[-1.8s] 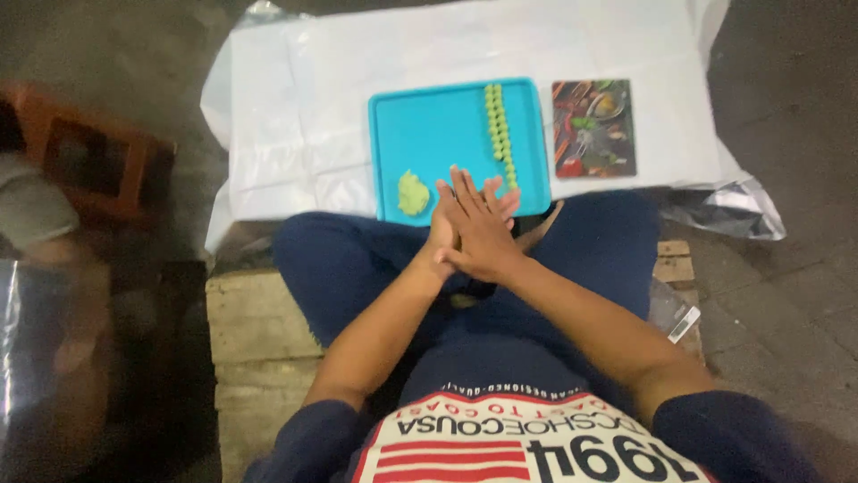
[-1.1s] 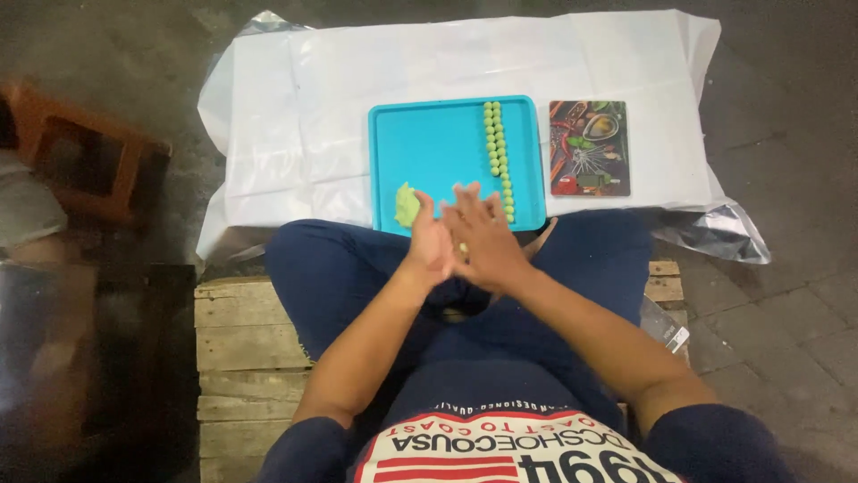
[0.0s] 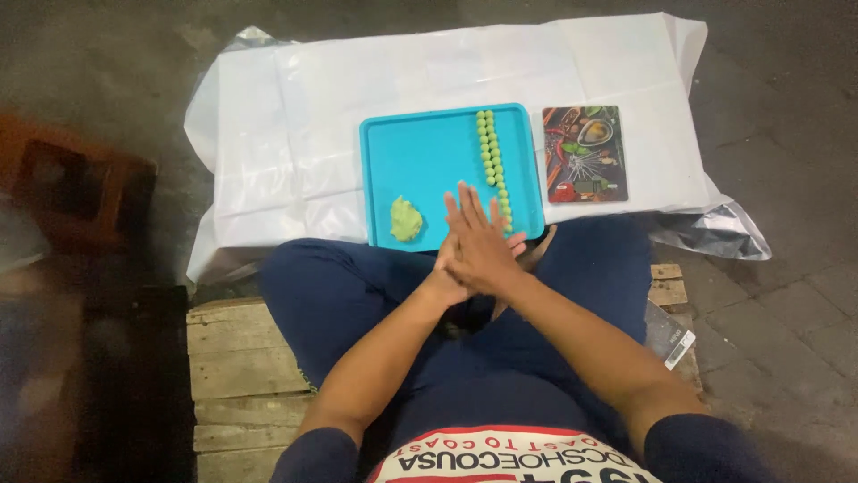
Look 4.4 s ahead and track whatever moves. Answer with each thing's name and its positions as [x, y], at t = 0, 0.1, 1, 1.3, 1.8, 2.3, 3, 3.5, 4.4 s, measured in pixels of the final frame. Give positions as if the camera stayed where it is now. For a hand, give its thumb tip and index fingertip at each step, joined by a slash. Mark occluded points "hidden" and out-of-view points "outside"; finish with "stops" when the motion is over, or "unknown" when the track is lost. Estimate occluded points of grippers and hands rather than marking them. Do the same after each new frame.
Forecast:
small green dough ball: hidden hidden [448, 233] [454, 241] [495, 201] [494, 196] stops
large lump of green dough: [405, 220] [405, 220] [405, 220] [405, 220] [405, 220] [405, 220] [407, 212] [417, 209] [455, 224]
left hand: [401, 242]/[433, 199] [425, 285]/[425, 217] [403, 197]/[470, 188] [410, 200]/[477, 192] [411, 199]/[438, 191] [424, 200]/[445, 194] [419, 234]/[406, 196] [428, 218]/[410, 199] [433, 191]/[454, 213]
right hand: [435, 262]/[446, 197] [433, 268]/[441, 206] [455, 245]/[450, 219] [449, 248]/[448, 226] [490, 207]/[498, 197] [490, 192]/[499, 187] [475, 252]/[475, 239] [466, 248]/[470, 242] [448, 232]/[459, 193]

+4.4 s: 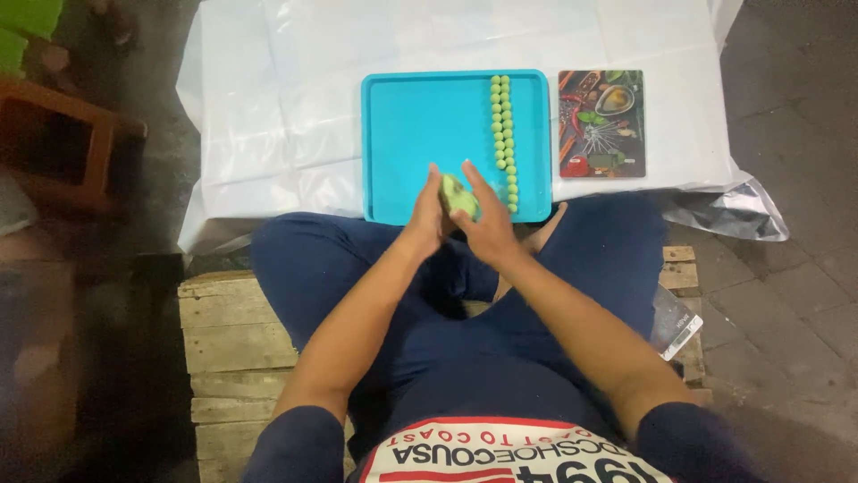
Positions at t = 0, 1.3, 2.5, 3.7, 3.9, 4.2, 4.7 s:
large lump of green dough: [459, 200] [472, 205] [485, 208] [463, 210] [475, 215] [481, 214] [460, 201]
left hand: [435, 164]/[458, 188] [498, 199]/[487, 197] [453, 172]/[475, 171] [423, 165]/[468, 170] [420, 174]/[465, 182] [437, 177]/[463, 179] [473, 189]/[475, 206]
right hand: [451, 209]/[463, 167] [538, 172]/[476, 171] [475, 178]/[477, 198] [441, 217]/[447, 188] [442, 209]/[455, 211] [471, 184]/[478, 203] [508, 182]/[486, 156]

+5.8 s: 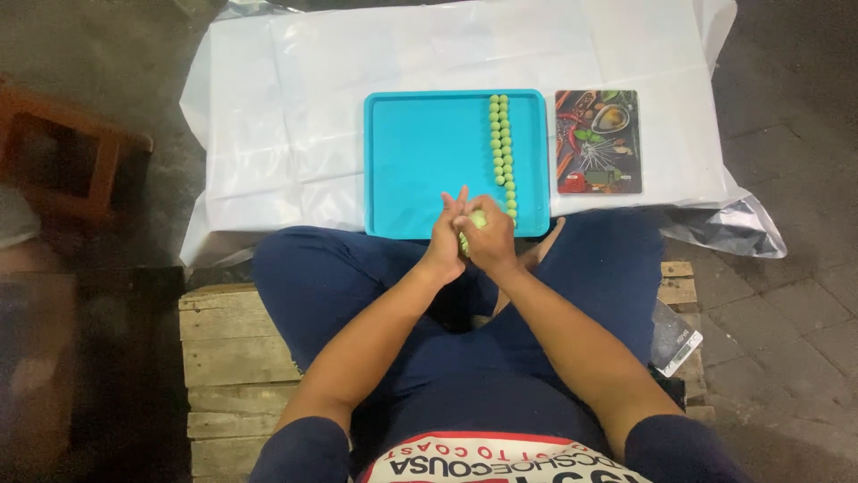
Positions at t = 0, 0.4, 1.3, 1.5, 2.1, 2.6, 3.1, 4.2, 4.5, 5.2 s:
large lump of green dough: [473, 227] [454, 214] [475, 232] [480, 231] [446, 212] [466, 229] [473, 239] [452, 232] [467, 226] [477, 219]
left hand: [444, 193]/[467, 190] [478, 203]/[472, 223] [421, 194]/[466, 198] [429, 197]/[464, 203] [473, 230]/[469, 216] [424, 184]/[474, 188] [410, 192]/[458, 204] [438, 185]/[449, 214] [422, 192]/[460, 193] [505, 221]/[498, 194]
right hand: [455, 217]/[469, 212] [454, 211]/[492, 171] [436, 233]/[451, 228] [448, 218]/[468, 231] [461, 248]/[492, 172] [433, 268]/[445, 199] [439, 238]/[457, 240] [436, 278]/[452, 193] [441, 238]/[448, 220] [526, 189]/[489, 170]

